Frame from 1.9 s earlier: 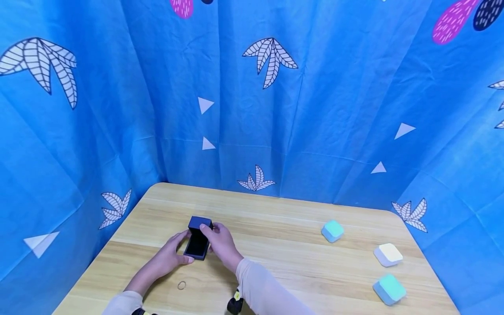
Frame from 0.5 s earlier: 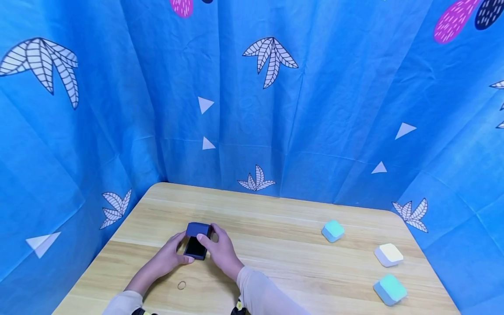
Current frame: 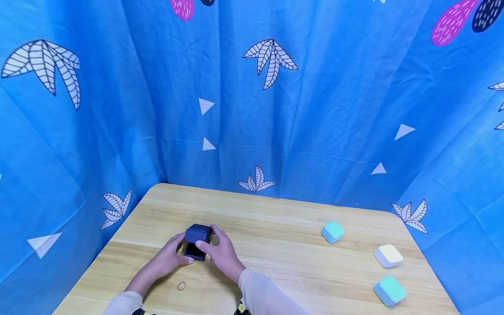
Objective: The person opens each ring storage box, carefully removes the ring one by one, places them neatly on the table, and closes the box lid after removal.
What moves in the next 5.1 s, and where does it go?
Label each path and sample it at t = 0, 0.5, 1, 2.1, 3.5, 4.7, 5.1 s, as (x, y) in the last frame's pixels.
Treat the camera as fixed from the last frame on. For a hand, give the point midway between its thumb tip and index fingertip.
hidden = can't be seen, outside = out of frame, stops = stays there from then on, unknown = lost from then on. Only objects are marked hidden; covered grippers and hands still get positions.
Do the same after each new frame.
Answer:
left hand: (188, 246) (189, 245) (189, 245) (190, 244) (213, 235) (284, 240) (308, 244)
right hand: (201, 233) (198, 241) (196, 245) (196, 243) (233, 242) (291, 247) (315, 253)

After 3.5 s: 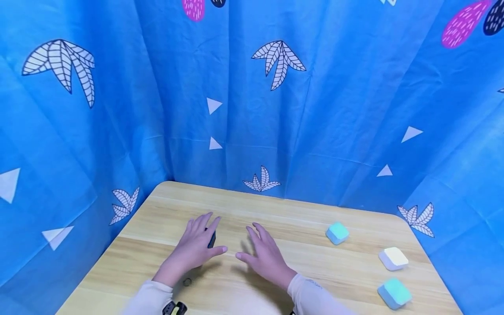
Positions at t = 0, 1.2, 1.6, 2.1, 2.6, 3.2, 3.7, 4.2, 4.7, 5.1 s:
turquoise ring box: (395, 294) (395, 294) (395, 294) (395, 294) (394, 291) (397, 292) (398, 290) (397, 289) (394, 289) (386, 285)
left hand: (219, 233) (289, 239) (313, 244) (351, 256) (372, 272) (389, 284) (396, 290) (393, 290) (390, 290) (381, 287)
right hand: (239, 241) (296, 247) (320, 253) (356, 263) (393, 277) (401, 290) (399, 294) (398, 294) (393, 293) (384, 290)

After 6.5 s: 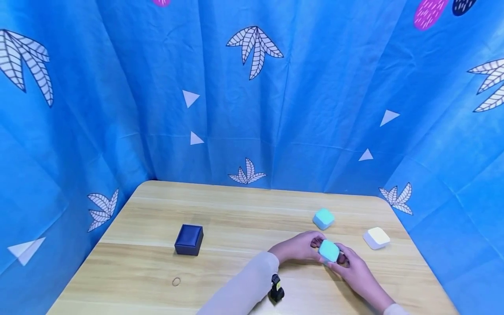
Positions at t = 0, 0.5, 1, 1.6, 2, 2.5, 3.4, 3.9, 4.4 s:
turquoise ring box: (328, 252) (316, 249) (301, 247) (281, 242) (271, 240) (257, 238) (245, 238) stops
left hand: (323, 253) (311, 250) (295, 248) (276, 244) (265, 242) (252, 238) (239, 239) stops
right hand: (328, 254) (316, 250) (299, 248) (279, 243) (269, 241) (256, 240) (243, 240) stops

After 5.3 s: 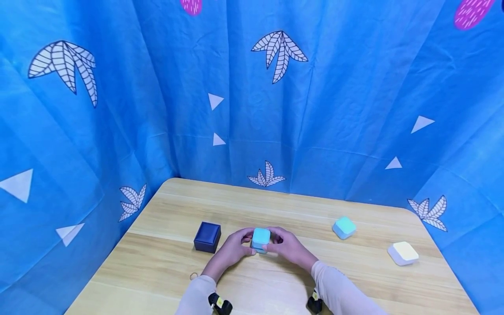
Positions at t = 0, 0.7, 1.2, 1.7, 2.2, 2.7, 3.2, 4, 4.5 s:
right hand: (261, 239) (261, 235) (262, 231) (264, 229) (261, 228) (261, 228) (269, 233) (257, 245) (256, 245)

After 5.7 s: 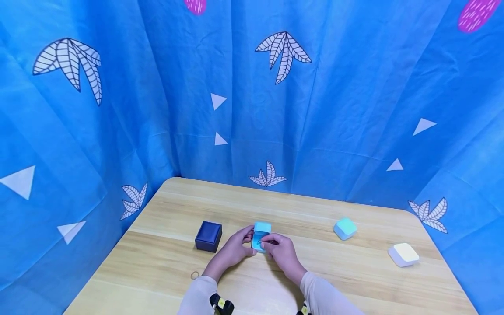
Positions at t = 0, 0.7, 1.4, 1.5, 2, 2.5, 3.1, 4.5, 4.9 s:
thin metal ring: (260, 242) (260, 242) (261, 242) (261, 242) (263, 248) (260, 259) (257, 268) (256, 274) (256, 274)
right hand: (257, 244) (258, 243) (260, 242) (260, 243) (261, 249) (258, 258) (253, 269) (252, 275) (253, 275)

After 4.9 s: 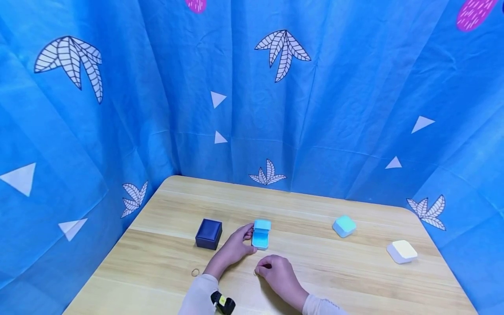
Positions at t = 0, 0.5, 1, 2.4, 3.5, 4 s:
right hand: (253, 272) (252, 267) (257, 240) (261, 223) (260, 227) (259, 233)

